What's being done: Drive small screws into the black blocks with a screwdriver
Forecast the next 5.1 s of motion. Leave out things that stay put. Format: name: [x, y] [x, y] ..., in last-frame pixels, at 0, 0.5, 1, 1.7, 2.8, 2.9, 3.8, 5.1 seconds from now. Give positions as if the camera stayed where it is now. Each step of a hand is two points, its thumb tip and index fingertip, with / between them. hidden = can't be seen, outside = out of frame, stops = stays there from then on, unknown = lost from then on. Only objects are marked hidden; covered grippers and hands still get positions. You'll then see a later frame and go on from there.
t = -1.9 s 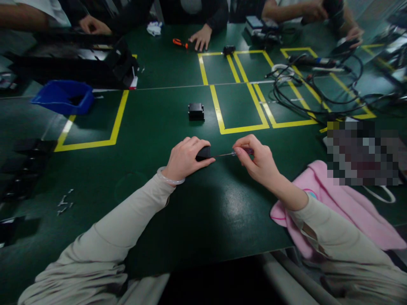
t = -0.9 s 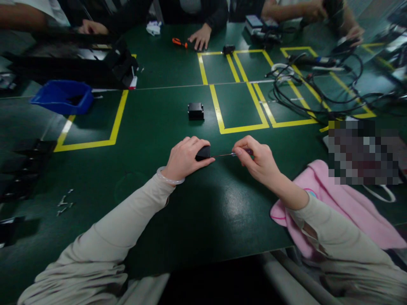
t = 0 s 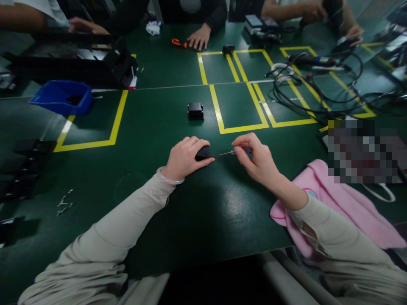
right hand: [235, 149]/[233, 148] [234, 149]/[233, 146] [233, 150]/[234, 152] [233, 151]/[233, 152] [231, 152]/[234, 154] [233, 151]/[234, 152] [232, 151]/[237, 156] [234, 149]/[235, 150]

